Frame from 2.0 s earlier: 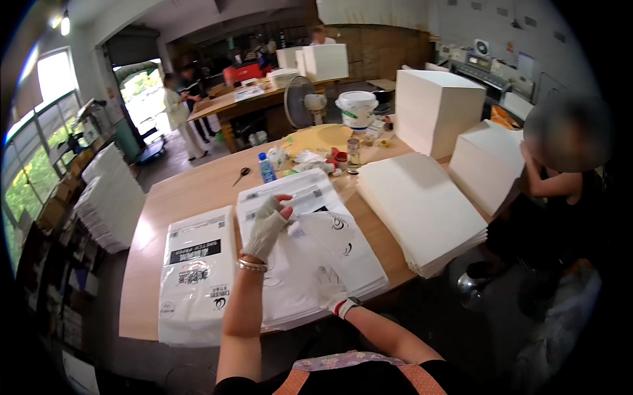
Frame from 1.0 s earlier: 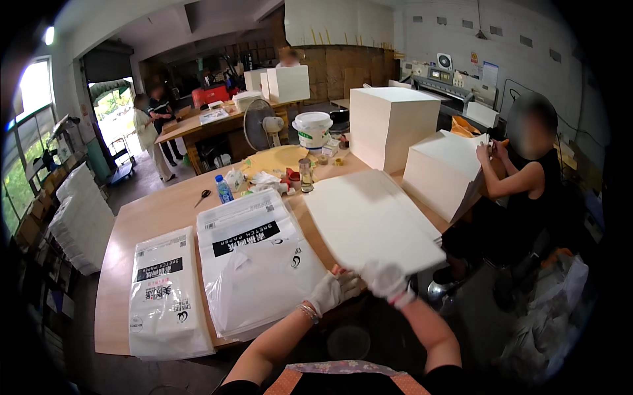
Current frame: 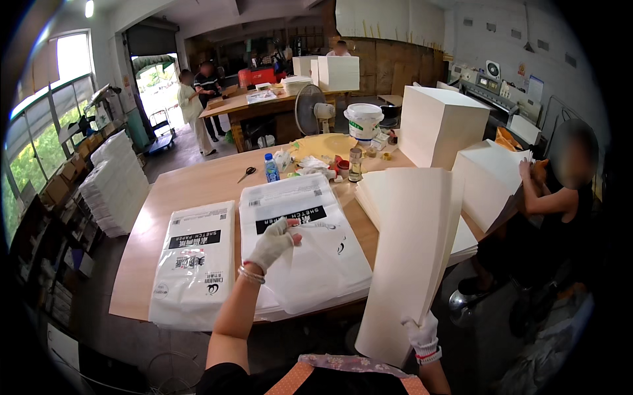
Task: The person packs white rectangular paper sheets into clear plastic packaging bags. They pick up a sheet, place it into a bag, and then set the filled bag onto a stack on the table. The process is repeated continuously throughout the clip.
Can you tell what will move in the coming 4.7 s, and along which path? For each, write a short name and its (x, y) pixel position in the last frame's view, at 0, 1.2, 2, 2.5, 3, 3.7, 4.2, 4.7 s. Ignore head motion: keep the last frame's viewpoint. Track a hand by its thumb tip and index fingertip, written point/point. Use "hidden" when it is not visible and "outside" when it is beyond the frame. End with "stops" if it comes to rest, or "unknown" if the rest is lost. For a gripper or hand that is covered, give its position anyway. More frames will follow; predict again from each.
white paper sheets: (408, 262) (312, 284) (285, 269) (198, 256) (196, 263) stops
printed clear plastic bag: (299, 242) (304, 242) (286, 264) (199, 254) (196, 262) stops
white paper sheets: hidden hidden hidden (412, 209) (412, 209) (419, 217) (387, 269) (413, 172)
left hand: (299, 232)/(298, 223) (256, 299)/(254, 293) (231, 313)/(235, 316) (146, 301)/(151, 295) (233, 364)/(231, 364) (363, 277)/(367, 273) (375, 323)/(377, 297) (310, 281)/(306, 281)
right hand: (406, 319)/(407, 311) (376, 290)/(374, 267) (347, 305)/(341, 298) (231, 317)/(230, 318) (384, 272)/(390, 254) (395, 267)/(396, 258) (390, 302)/(390, 294) (430, 200)/(426, 198)

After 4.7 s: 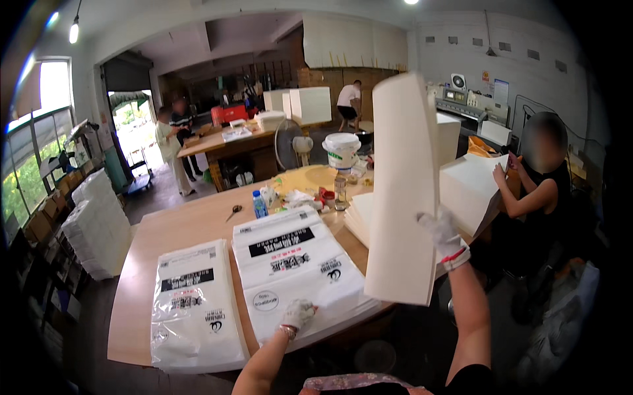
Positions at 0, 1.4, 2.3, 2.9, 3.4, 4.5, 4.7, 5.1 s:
white paper sheets: (404, 193) (355, 292) (326, 296) (332, 300) (329, 299) (193, 307) stops
printed clear plastic bag: (295, 272) (297, 242) (308, 245) (329, 293) (328, 296) (193, 305) stops
left hand: (315, 311)/(311, 311) (354, 271)/(359, 259) (268, 295)/(263, 288) (291, 364)/(288, 359) (299, 370)/(300, 364) (257, 316)/(246, 302) (296, 319)/(287, 302) (324, 342)/(324, 335)
right hand: (423, 215)/(419, 214) (360, 279)/(364, 269) (371, 259)/(372, 258) (400, 334)/(393, 334) (415, 350)/(412, 354) (288, 369)/(289, 370) (365, 305)/(368, 298) (394, 276)/(397, 266)

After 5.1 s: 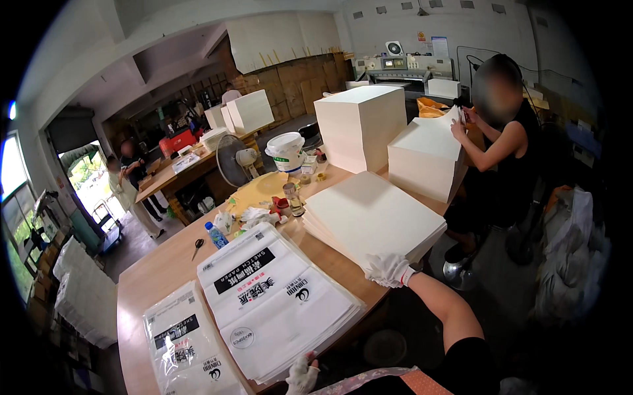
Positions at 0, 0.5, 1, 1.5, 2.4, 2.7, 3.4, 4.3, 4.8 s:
white paper sheets: (376, 219) (368, 261) (370, 266) (390, 269) (323, 326) (338, 308) (308, 312) (297, 324) (178, 362)
printed clear plastic bag: (272, 299) (272, 299) (272, 299) (266, 299) (261, 277) (252, 283) (261, 267) (293, 323) (177, 360)
left hand: (315, 363)/(313, 355) (346, 301)/(349, 298) (378, 321)/(370, 307) (297, 329)/(293, 331) (246, 251)/(246, 248) (287, 272)/(285, 265) (262, 327)/(252, 319) (283, 390)/(284, 386) outside
right hand: (367, 273)/(368, 261) (379, 308)/(373, 307) (385, 307)/(383, 305) (413, 322)/(411, 312) (391, 359)/(393, 357) (392, 343)/(394, 334) (342, 266)/(342, 258) (376, 332)/(369, 331) (240, 388)/(243, 390)

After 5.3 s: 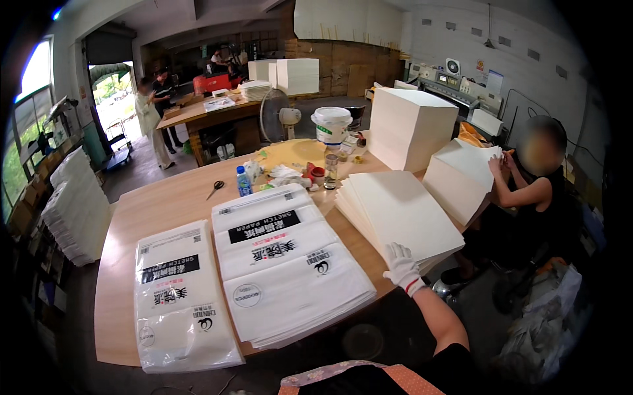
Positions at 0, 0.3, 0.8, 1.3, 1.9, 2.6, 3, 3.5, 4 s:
white paper sheets: (405, 214) (410, 214) (393, 265) (396, 278) (343, 316) (345, 283) (312, 290) (319, 299) (316, 293)
printed clear plastic bag: (285, 262) (285, 262) (285, 262) (285, 262) (279, 258) (287, 238) (290, 246) (303, 243) (316, 289)
left hand: (250, 392)/(247, 392) (312, 344)/(310, 340) (352, 295)/(354, 282) (347, 320)/(343, 309) (291, 257)/(293, 260) (373, 260)/(378, 246) (341, 298)/(342, 284) (257, 310)/(252, 303) (274, 376)/(273, 365)
right hand: (380, 272)/(383, 249) (395, 251)/(398, 237) (422, 288)/(416, 285) (399, 306)/(401, 302) (386, 350)/(394, 345) (357, 284)/(359, 275) (363, 257)/(364, 239) (370, 272)/(360, 252) (396, 337)/(395, 320)

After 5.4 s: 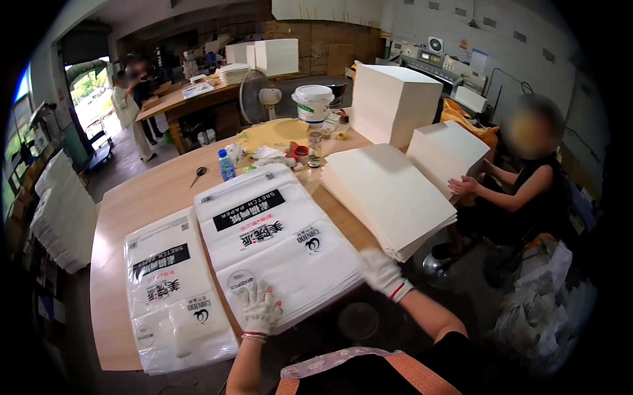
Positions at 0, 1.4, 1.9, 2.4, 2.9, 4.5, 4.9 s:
white paper sheets: (389, 196) (386, 253) (349, 281) (334, 291) (322, 273) (161, 298) (169, 292)
printed clear plastic bag: (275, 242) (275, 242) (265, 244) (277, 241) (296, 223) (159, 295) (169, 289)
left hand: (275, 305)/(264, 287) (316, 289)/(308, 281) (289, 256)/(291, 256) (296, 207)/(294, 203) (337, 267)/(335, 257) (126, 346)/(126, 342) (238, 306)/(226, 292)
right hand: (357, 275)/(360, 261) (396, 281)/(396, 276) (395, 329)/(397, 323) (396, 335)/(399, 332) (362, 233)/(363, 219) (227, 335)/(226, 339) (294, 334)/(291, 334)

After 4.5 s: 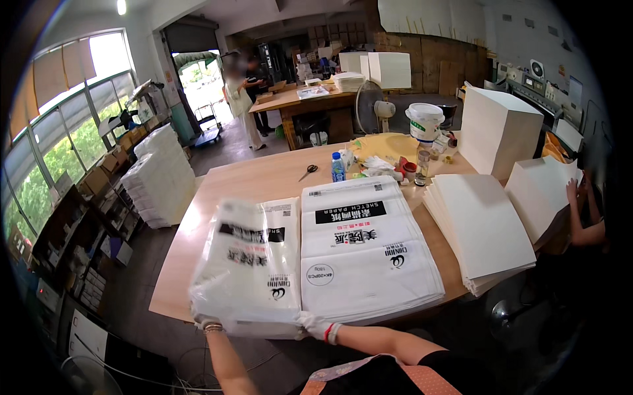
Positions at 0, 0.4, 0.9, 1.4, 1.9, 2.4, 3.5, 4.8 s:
white paper sheets: (480, 220) (480, 220) (494, 222) (467, 265) (470, 283) (423, 296) (408, 292) (267, 244)
printed clear plastic bag: (364, 247) (364, 247) (364, 247) (364, 247) (364, 247) (366, 242) (424, 250) (268, 241)
left hand: (192, 296)/(194, 292) (317, 295)/(311, 279) (399, 318)/(401, 305) (417, 295)/(419, 288) (415, 309)/(410, 298) (378, 262)/(378, 266) (390, 310)/(394, 299) (204, 298)/(201, 294)
right hand: (294, 317)/(291, 320) (356, 334)/(353, 334) (474, 264)/(479, 254) (501, 285)/(503, 276) (468, 310)/(470, 304) (447, 351)/(449, 343) (458, 277)/(461, 272) (327, 310)/(323, 299)

